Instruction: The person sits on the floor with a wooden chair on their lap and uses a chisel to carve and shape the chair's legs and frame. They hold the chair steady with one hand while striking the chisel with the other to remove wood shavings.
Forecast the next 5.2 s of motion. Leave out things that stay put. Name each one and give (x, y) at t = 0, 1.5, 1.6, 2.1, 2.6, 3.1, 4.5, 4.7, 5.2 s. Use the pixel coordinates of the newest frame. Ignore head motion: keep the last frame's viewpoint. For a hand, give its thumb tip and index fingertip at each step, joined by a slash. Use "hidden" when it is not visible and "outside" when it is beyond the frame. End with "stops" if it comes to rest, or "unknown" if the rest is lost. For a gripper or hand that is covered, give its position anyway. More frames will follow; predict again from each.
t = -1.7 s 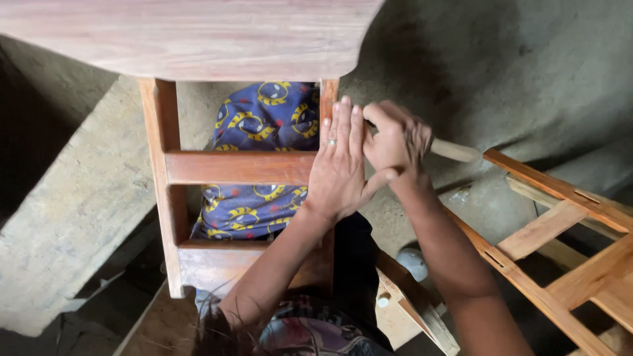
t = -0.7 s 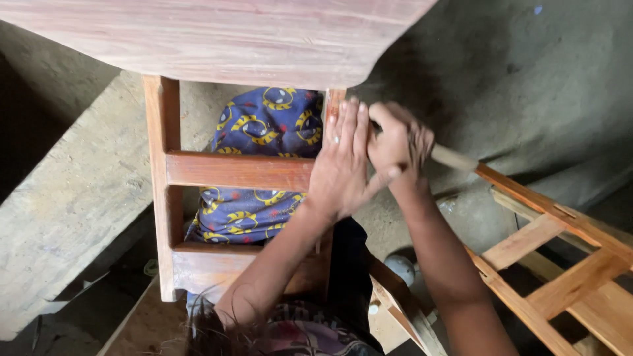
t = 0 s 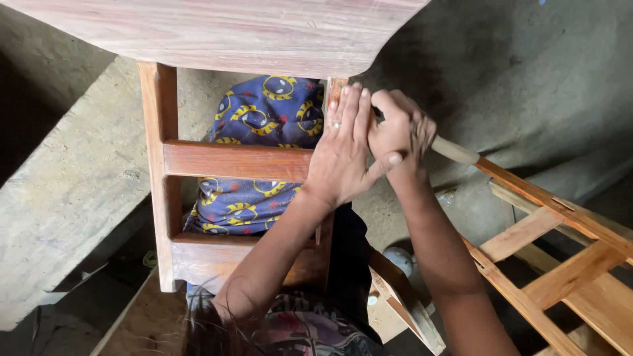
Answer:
knife with pale wooden handle: (423, 138) (416, 144) (414, 146) (414, 139) (406, 120) (406, 117) (412, 119) (415, 102) (415, 103)
left hand: (405, 164)/(366, 95) (364, 119)/(382, 100) (366, 116)/(380, 102) (387, 124)/(386, 133) (400, 137)/(409, 110) (406, 122)/(399, 118) (410, 119)/(403, 116) (407, 100)/(404, 96) (412, 104)/(397, 102)
right hand: (365, 105)/(376, 111) (371, 110)/(371, 96) (371, 115)/(370, 95) (412, 163)/(424, 119) (411, 128)/(434, 131) (407, 124)/(429, 129) (412, 122)/(430, 127) (438, 91)/(446, 108) (469, 79)/(467, 115)

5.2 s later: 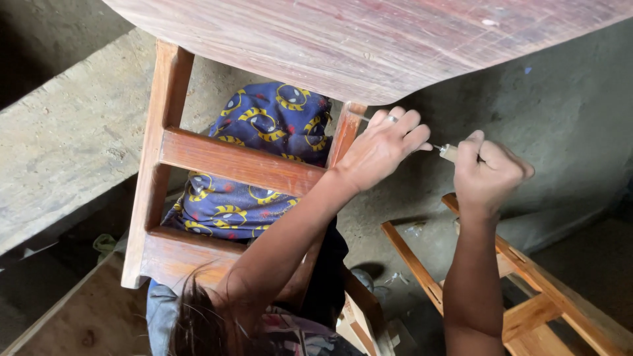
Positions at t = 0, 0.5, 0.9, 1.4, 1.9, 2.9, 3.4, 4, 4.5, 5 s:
knife with pale wooden handle: (433, 146) (436, 140) (441, 137) (437, 142) (436, 144) (442, 138) (448, 139) (449, 147) (453, 143) (455, 135)
left hand: (432, 148)/(418, 142) (432, 143)/(417, 139) (429, 142)/(426, 141) (437, 142)/(426, 140) (440, 146)/(426, 141) (446, 141)/(431, 135) (451, 141)/(434, 137) (452, 146)/(433, 142) (456, 143)/(436, 140) (458, 139)/(439, 135)
right hand: (486, 136)/(478, 167) (490, 133)/(482, 168) (490, 130)/(479, 157) (482, 131)/(478, 161) (484, 132)/(468, 157) (518, 140)/(499, 166) (525, 140)/(505, 167) (525, 146)/(507, 176) (532, 141)/(515, 171) (531, 136)/(516, 166)

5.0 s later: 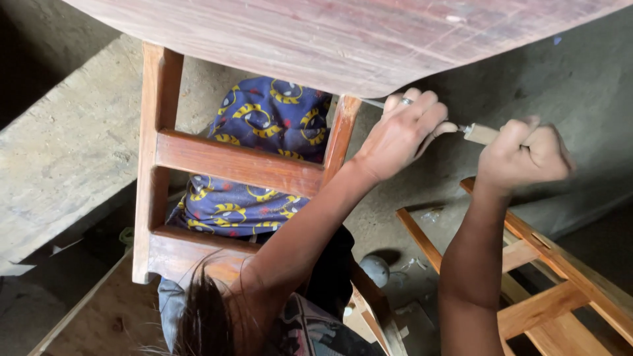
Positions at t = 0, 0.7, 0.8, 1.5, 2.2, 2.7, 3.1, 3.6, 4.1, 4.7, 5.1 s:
knife with pale wooden handle: (452, 127) (442, 143) (442, 139) (424, 143) (380, 144) (382, 129) (378, 143) (386, 141) (387, 119) (360, 134) (356, 127)
left hand: (454, 131)/(434, 128) (443, 144)/(425, 138) (443, 139)/(426, 133) (420, 147)/(408, 140) (364, 144)/(357, 135) (300, 115)/(303, 115) (299, 128)/(304, 129) (304, 119)/(310, 121) (318, 108)/(318, 111) (312, 111)/(316, 119) (313, 108)/(318, 116)
right hand: (537, 124)/(520, 157) (520, 140)/(507, 171) (524, 134)/(507, 167) (517, 141)/(496, 181) (384, 161)/(429, 154) (386, 139)/(422, 141) (387, 146)/(415, 150) (392, 144)/(421, 148) (398, 122)/(406, 127) (379, 152)/(377, 144) (364, 143)/(364, 136)

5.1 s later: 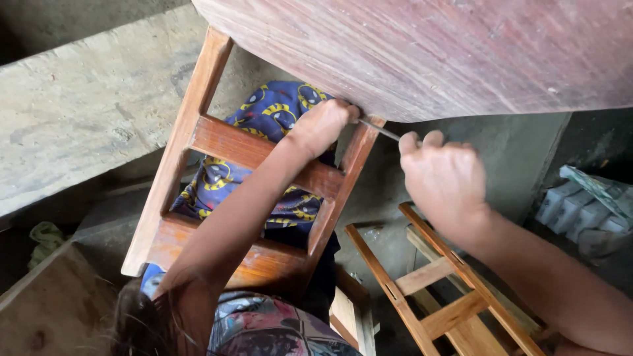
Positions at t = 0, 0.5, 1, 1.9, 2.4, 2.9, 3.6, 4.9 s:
knife with pale wooden handle: (396, 137) (390, 133) (379, 125) (404, 160) (398, 182) (406, 158) (406, 167) (383, 196)
left hand: (345, 116)/(349, 124) (350, 118)/(351, 125) (352, 116)/(354, 123) (347, 127)/(343, 134) (336, 145)/(334, 152) (351, 135)/(364, 123) (345, 149)/(357, 135) (329, 171)/(343, 158)
right hand: (420, 150)/(416, 145) (419, 148)/(414, 148) (407, 138)/(406, 145) (428, 172)/(430, 182) (418, 190)/(423, 202) (412, 156)/(428, 180) (428, 179)/(428, 190) (384, 209)/(388, 197)

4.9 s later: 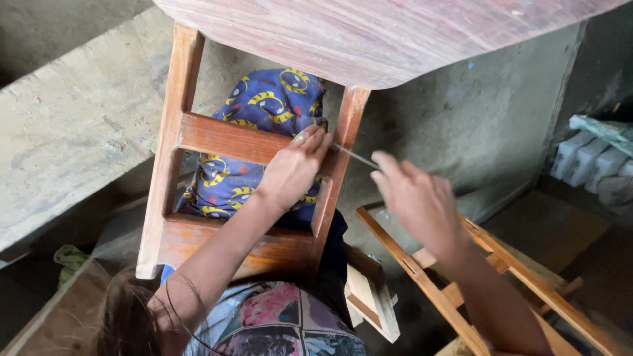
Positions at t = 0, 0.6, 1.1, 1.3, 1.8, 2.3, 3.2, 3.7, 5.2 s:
knife with pale wooden handle: (374, 165) (351, 155) (352, 126) (346, 157) (357, 129) (363, 118) (377, 113) (372, 173) (404, 149)
left hand: (317, 150)/(330, 134) (321, 136)/(323, 142) (329, 112)/(335, 117) (326, 135)/(326, 143) (335, 111)/(336, 114) (338, 107)/(331, 110) (332, 105)/(342, 97) (322, 167)/(341, 148) (395, 153)/(411, 137)
right hand: (375, 177)/(379, 165) (375, 175)/(360, 158) (373, 149)/(361, 133) (369, 176)/(355, 160) (380, 154)/(364, 134) (385, 143)/(374, 129) (403, 132)/(387, 120) (394, 193)/(380, 176) (407, 152)/(399, 151)

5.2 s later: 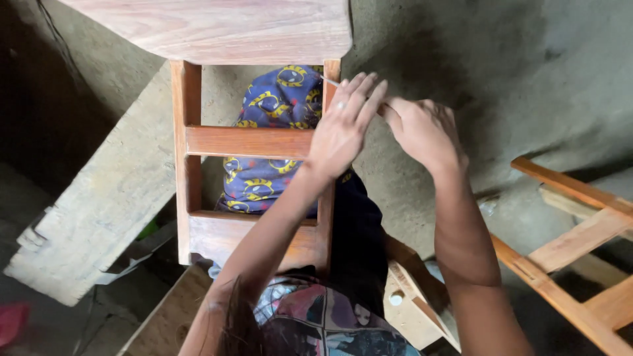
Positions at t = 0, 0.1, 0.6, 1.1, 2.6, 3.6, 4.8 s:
knife with pale wooden handle: (381, 104) (388, 97) (395, 70) (403, 67) (403, 76) (406, 75) (415, 61)
left hand: (369, 111)/(382, 88) (385, 102)/(389, 82) (386, 63)/(378, 66) (398, 61)/(383, 69) (393, 71)/(379, 81) (395, 69)/(378, 83) (404, 58)/(388, 70)
right hand: (383, 107)/(385, 109) (391, 102)/(396, 115) (535, 33)/(488, 54) (488, 15)/(482, 59) (491, 35)/(480, 73) (497, 29)/(483, 64) (506, 20)/(493, 58)

